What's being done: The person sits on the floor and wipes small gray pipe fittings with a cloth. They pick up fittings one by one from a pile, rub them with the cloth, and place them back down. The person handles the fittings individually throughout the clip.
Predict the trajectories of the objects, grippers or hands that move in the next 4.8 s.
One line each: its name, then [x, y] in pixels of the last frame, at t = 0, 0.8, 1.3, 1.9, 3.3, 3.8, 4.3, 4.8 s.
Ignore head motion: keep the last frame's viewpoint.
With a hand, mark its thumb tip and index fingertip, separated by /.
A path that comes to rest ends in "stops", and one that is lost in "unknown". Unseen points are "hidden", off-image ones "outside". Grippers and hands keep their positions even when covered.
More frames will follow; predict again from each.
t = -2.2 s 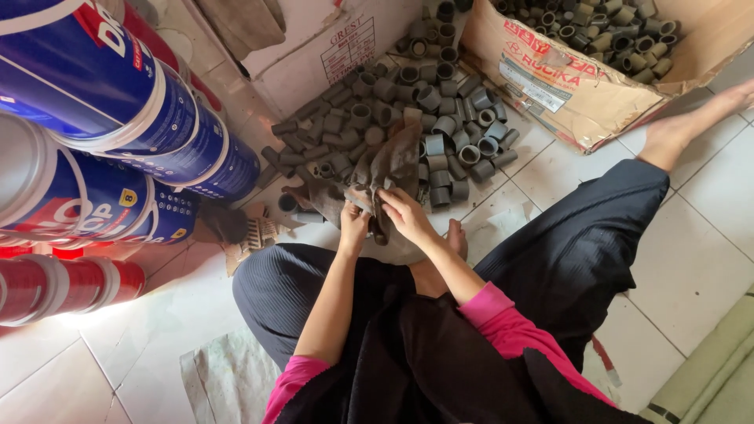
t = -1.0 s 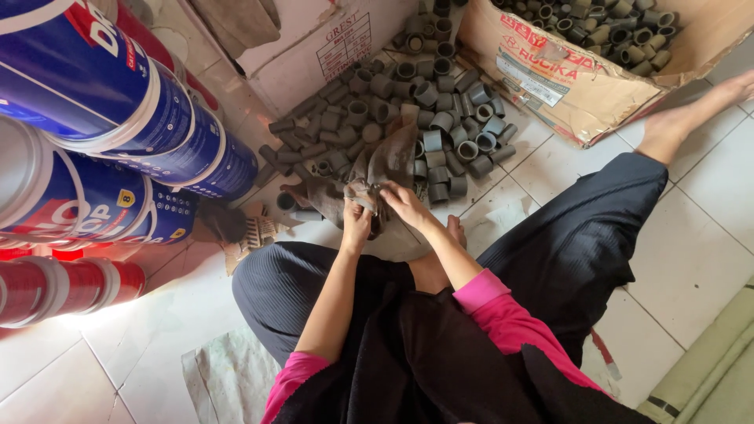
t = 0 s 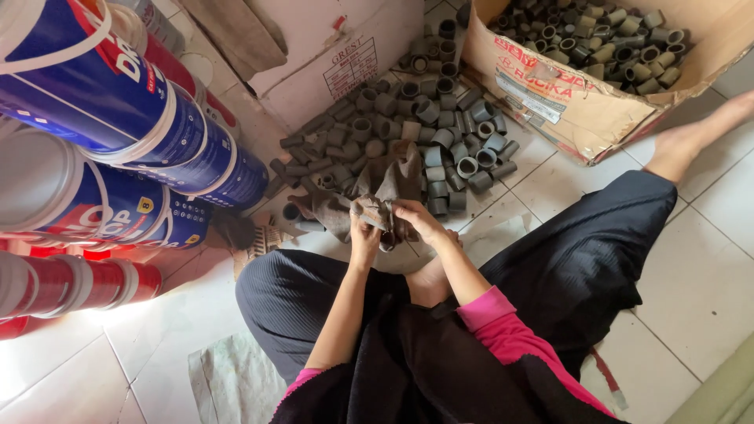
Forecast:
left hand: [385, 215]/[365, 199] [386, 222]/[382, 212] [379, 220]/[379, 223] [384, 233]/[386, 227] [376, 222]/[375, 213] [381, 222]/[371, 207] [363, 216]/[367, 210] [356, 214]/[357, 210]
right hand: [391, 210]/[383, 208] [387, 214]/[382, 198] [387, 214]/[388, 207] [395, 204]/[396, 205] [389, 219]/[391, 205] [377, 231]/[378, 214] [392, 230]/[381, 225] [389, 228]/[391, 192]

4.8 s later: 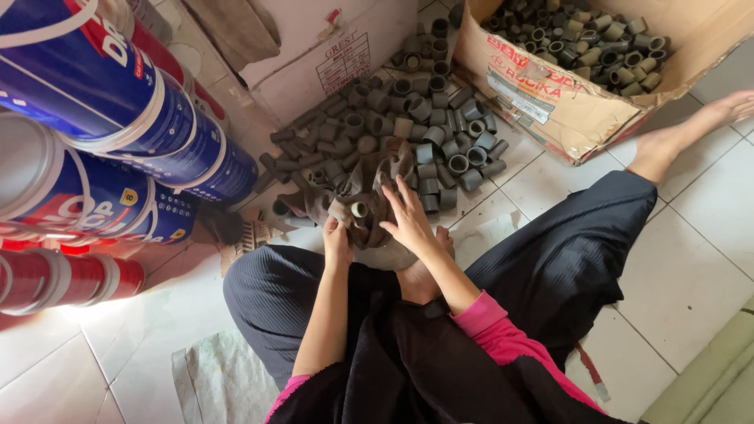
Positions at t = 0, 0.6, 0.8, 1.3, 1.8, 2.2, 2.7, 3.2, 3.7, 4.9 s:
brown wiping cloth: [359, 193] [364, 186] [358, 178] [366, 185] [362, 182] [356, 168] [352, 156] [356, 160] [358, 162] [356, 187]
small gray pipe fitting: [358, 210] [395, 195] [404, 186] [479, 120] hidden hidden hidden hidden hidden hidden
small gray pipe fitting: hidden hidden hidden hidden hidden hidden hidden hidden [480, 127] [463, 173]
left hand: [348, 209]/[349, 205] [338, 194]/[344, 187] [335, 189]/[342, 180] [347, 197]/[354, 186] [346, 198]/[349, 193] [346, 189]/[350, 186] [349, 172]/[346, 177] [353, 177]/[351, 180] [363, 172]/[362, 173] [365, 201]/[371, 200]
right hand: [381, 223]/[384, 187] [394, 202]/[398, 189] [406, 189]/[411, 180] [488, 119]/[498, 114] [468, 110]/[479, 87] [429, 111]/[428, 100] [427, 68]/[431, 51] [421, 68]/[431, 50] [477, 139]/[490, 125] [459, 181]/[468, 163]

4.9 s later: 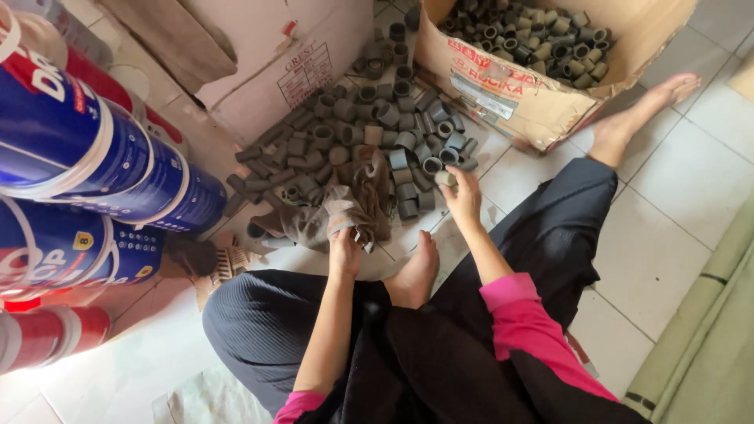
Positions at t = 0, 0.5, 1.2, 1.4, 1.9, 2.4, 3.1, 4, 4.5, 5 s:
brown wiping cloth: [339, 205] [331, 203] [328, 204] [327, 204] [335, 201] [334, 204] [278, 152] [317, 183] stops
small gray pipe fitting: [444, 179] [363, 217] [350, 233] [358, 229] [381, 203] [387, 200] [389, 198] [364, 215] [362, 222] [361, 222]
left hand: [350, 218]/[357, 217] [355, 225]/[359, 237] [337, 214]/[348, 229] [345, 219]/[353, 231] [280, 217]/[291, 203] [319, 192]/[313, 182] [219, 95]/[230, 105] [328, 223]/[332, 233] [342, 220]/[325, 226] [342, 223]/[348, 223]
right hand: [441, 187]/[448, 169] [363, 229]/[357, 213] [354, 237]/[347, 235] [353, 236]/[351, 220] [381, 212]/[389, 196] [385, 208]/[394, 192] [391, 204]/[394, 190] [366, 222]/[370, 203] [360, 227]/[361, 211] [363, 230]/[358, 219]

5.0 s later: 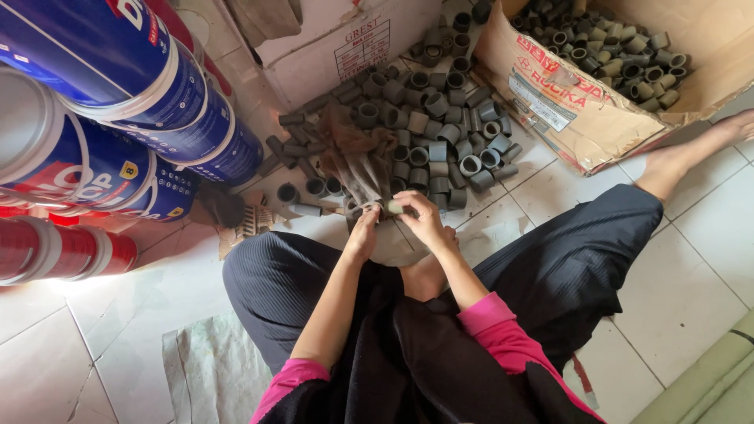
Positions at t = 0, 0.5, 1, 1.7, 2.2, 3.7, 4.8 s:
small gray pipe fitting: [395, 206] [373, 193] [349, 186] [386, 209] hidden hidden hidden
left hand: [376, 204]/[380, 205] [364, 197]/[367, 198] [338, 188]/[342, 191] [375, 203]/[381, 203] [375, 207]/[379, 209] [386, 209]/[382, 221] [384, 207]/[379, 207]
right hand: [394, 214]/[392, 203] [386, 216]/[382, 228] [387, 195]/[390, 193] [393, 201]/[393, 196] [381, 212]/[374, 203] [391, 218]/[390, 201] [389, 204]/[389, 195]

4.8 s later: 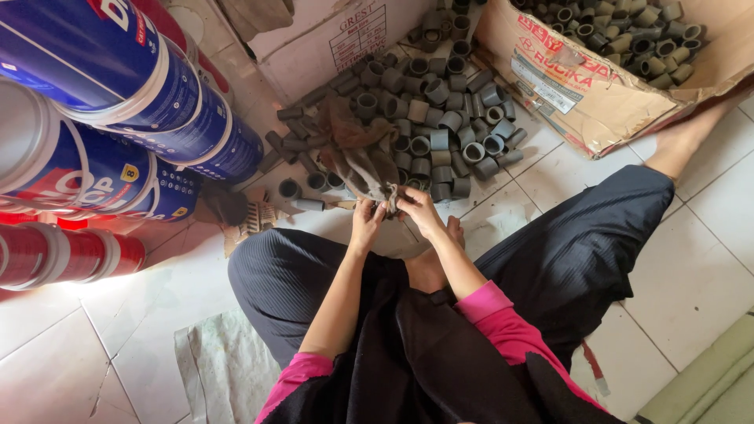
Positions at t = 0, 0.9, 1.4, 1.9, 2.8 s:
right hand: [391, 197]/[391, 188] [389, 207]/[388, 195] [389, 199]/[388, 189] [389, 208]/[384, 189] [397, 204]/[402, 201]

